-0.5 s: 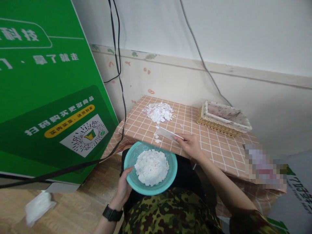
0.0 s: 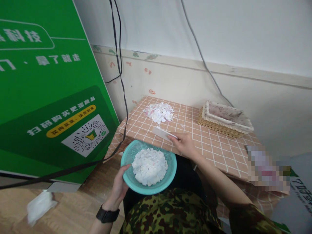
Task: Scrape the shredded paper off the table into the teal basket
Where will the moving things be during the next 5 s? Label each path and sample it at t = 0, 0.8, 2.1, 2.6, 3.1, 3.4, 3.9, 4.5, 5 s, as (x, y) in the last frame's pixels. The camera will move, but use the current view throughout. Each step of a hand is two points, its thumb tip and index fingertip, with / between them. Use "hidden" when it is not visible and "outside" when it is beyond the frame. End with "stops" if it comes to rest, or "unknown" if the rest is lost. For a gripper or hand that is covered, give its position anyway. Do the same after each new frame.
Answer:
white plastic scraper: (163, 135) (167, 129) (165, 123) (149, 134) (176, 131) (179, 124) (180, 121) (178, 121) (178, 123)
left hand: (131, 165)/(135, 161) (131, 165)/(134, 161) (134, 168)/(136, 167) (134, 171)/(137, 169) stops
right hand: (171, 138)/(167, 137) (171, 127)/(169, 129) (169, 124)/(168, 125) (158, 143)/(152, 136) (183, 137)/(179, 131) (184, 127)/(181, 126) (184, 121)/(183, 122) (183, 120)/(182, 122) (183, 121)/(183, 126)

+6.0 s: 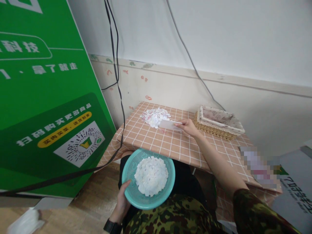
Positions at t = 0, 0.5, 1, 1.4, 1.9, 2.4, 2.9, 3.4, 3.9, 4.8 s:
teal plastic basket: (148, 179) (149, 179) (149, 179) (151, 180) (155, 184) (159, 181) (163, 179) (164, 182) (163, 182) (168, 181)
white plastic scraper: (171, 125) (171, 127) (168, 134) (189, 124) (187, 124) (184, 123) (182, 120) (187, 125) (180, 130) (174, 122)
left hand: (131, 180)/(134, 176) (131, 180)/(134, 178) (132, 181)/(134, 178) (134, 180)/(137, 177) (137, 179)/(140, 178) (140, 173)/(142, 173) (143, 167)/(147, 169) (143, 170)/(147, 172) (142, 172)/(148, 172) (148, 171)/(152, 171)
right hand: (176, 124)/(175, 126) (175, 127)/(173, 128) (173, 141)/(169, 135) (194, 124)/(192, 125) (192, 124)/(190, 126) (191, 122)/(189, 125) (187, 119)/(185, 122) (192, 124)/(187, 125) (184, 131)/(182, 131) (178, 117)/(177, 121)

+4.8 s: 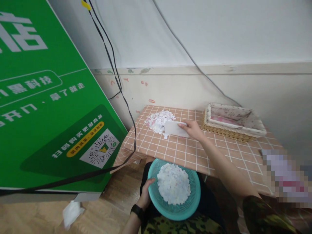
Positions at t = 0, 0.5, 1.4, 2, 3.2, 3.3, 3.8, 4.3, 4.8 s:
teal plastic basket: (174, 189) (173, 192) (184, 194) (179, 191) (169, 184) stops
white plastic scraper: (176, 129) (181, 133) (181, 132) (182, 131) (178, 133) (178, 133) (179, 133) (182, 131) (178, 133)
left hand: (154, 179)/(159, 178) (153, 183)/(157, 182) (162, 183)/(166, 180) (158, 181)/(162, 179) (151, 179)/(155, 177) stops
right hand: (180, 124)/(179, 127) (184, 127)/(185, 131) (185, 126)/(187, 130) (186, 124)/(190, 129) (182, 126)/(184, 130) (183, 126)/(184, 129) (182, 126)/(184, 130) (185, 125)/(186, 128) (182, 127)/(182, 130)

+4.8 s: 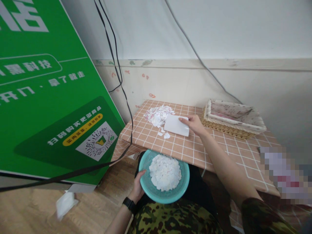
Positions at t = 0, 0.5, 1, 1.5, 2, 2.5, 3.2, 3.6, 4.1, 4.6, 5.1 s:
white plastic scraper: (176, 125) (173, 128) (173, 128) (178, 127) (177, 126) (172, 129) (172, 132) (184, 131) (176, 142) (172, 139) (171, 131)
right hand: (180, 119)/(181, 123) (178, 122)/(180, 127) (176, 121)/(180, 128) (180, 119)/(182, 125) (181, 119)/(182, 123) (176, 127)/(177, 131) (178, 133)/(177, 132) (187, 135)/(186, 132) (185, 143)/(182, 141) (178, 139)/(176, 141) (177, 130)/(175, 132)

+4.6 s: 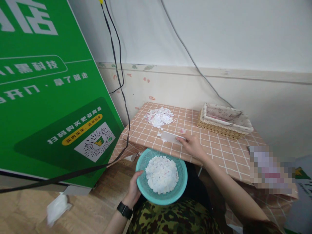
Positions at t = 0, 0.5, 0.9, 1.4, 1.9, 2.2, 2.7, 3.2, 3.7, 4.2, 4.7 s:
white plastic scraper: (172, 138) (171, 131) (176, 135) (177, 138) (171, 137) (178, 139) (170, 145) (169, 147) (176, 144) (181, 137) (177, 131)
right hand: (178, 138)/(176, 140) (177, 130)/(175, 132) (181, 135)/(179, 135) (182, 137)/(181, 138) (177, 136)/(176, 139) (181, 140)/(183, 144) (177, 154)/(173, 149) (178, 158)/(172, 152) (182, 154)/(177, 148) (184, 141)/(182, 137) (183, 135)/(180, 132)

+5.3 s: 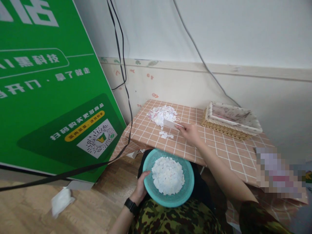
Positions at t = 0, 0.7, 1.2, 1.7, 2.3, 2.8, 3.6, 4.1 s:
right hand: (178, 126)/(176, 125) (173, 121)/(173, 123) (171, 119)/(173, 122) (176, 119)/(176, 121) (176, 119)/(176, 122) (176, 119)/(175, 120) (176, 120)/(174, 120) (176, 122)/(175, 123)

